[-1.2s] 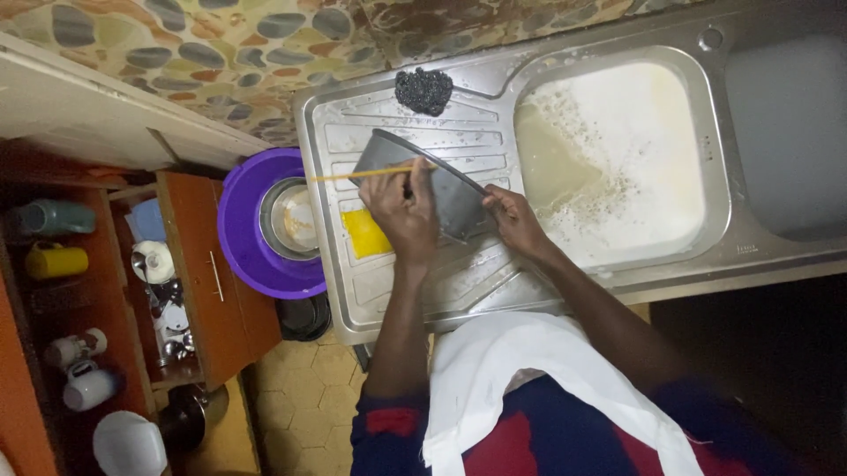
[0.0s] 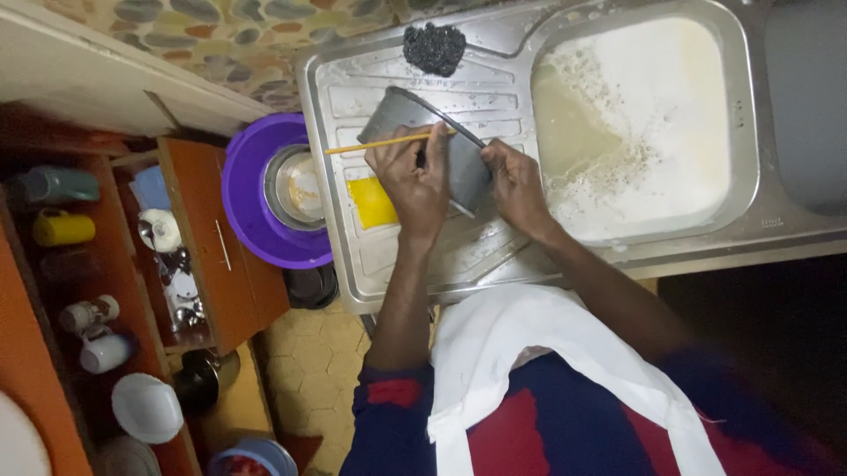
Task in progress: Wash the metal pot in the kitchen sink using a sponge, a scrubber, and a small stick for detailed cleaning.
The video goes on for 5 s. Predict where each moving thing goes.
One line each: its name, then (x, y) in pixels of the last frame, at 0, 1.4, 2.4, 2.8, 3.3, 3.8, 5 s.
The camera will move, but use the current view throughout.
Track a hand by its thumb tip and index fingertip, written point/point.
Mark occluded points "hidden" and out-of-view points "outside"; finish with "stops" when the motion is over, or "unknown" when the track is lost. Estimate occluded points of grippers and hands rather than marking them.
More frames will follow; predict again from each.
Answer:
gray metal pot: (430, 148) (428, 138) (449, 149) (444, 141) (449, 148) (451, 145) (466, 152)
thin wooden stick: (388, 141) (349, 145) (373, 132) (355, 112) (414, 167) (410, 149) (392, 105)
yellow sponge cloth: (375, 202) (375, 202) (375, 202) (375, 202) (375, 202) (375, 202) (395, 201)
left hand: (438, 124)/(442, 129) (396, 105)/(402, 98) (424, 101)/(431, 99) (409, 82)/(418, 85) (470, 135)/(475, 134) (464, 126)/(469, 123) (392, 193)/(387, 197)
right hand: (488, 147)/(483, 175) (492, 164)/(466, 162) (495, 174)/(485, 155) (498, 176)/(486, 187) (503, 145)/(496, 170) (500, 137)/(494, 164) (530, 147)/(524, 172)

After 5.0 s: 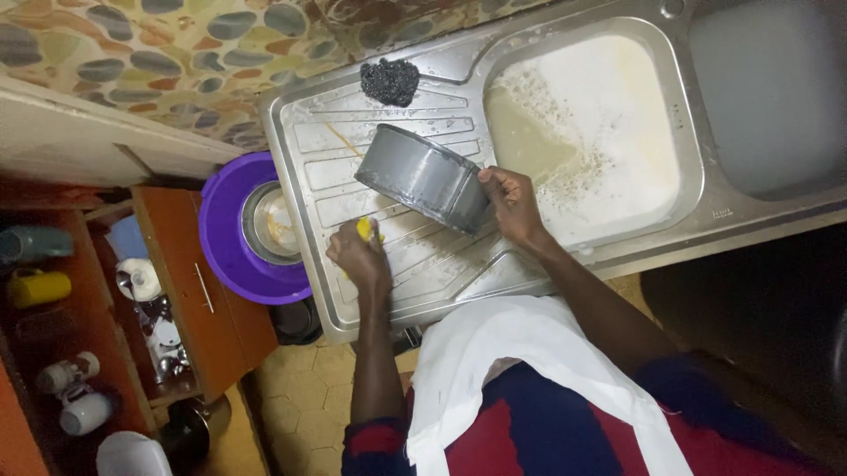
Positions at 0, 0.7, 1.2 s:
yellow sponge cloth: (367, 231) (388, 175) (412, 164)
left hand: (363, 224)/(358, 229) (430, 151)/(421, 120) (453, 159)/(450, 120)
right hand: (482, 168)/(481, 191) (479, 146)/(483, 193) (487, 148)/(490, 190)

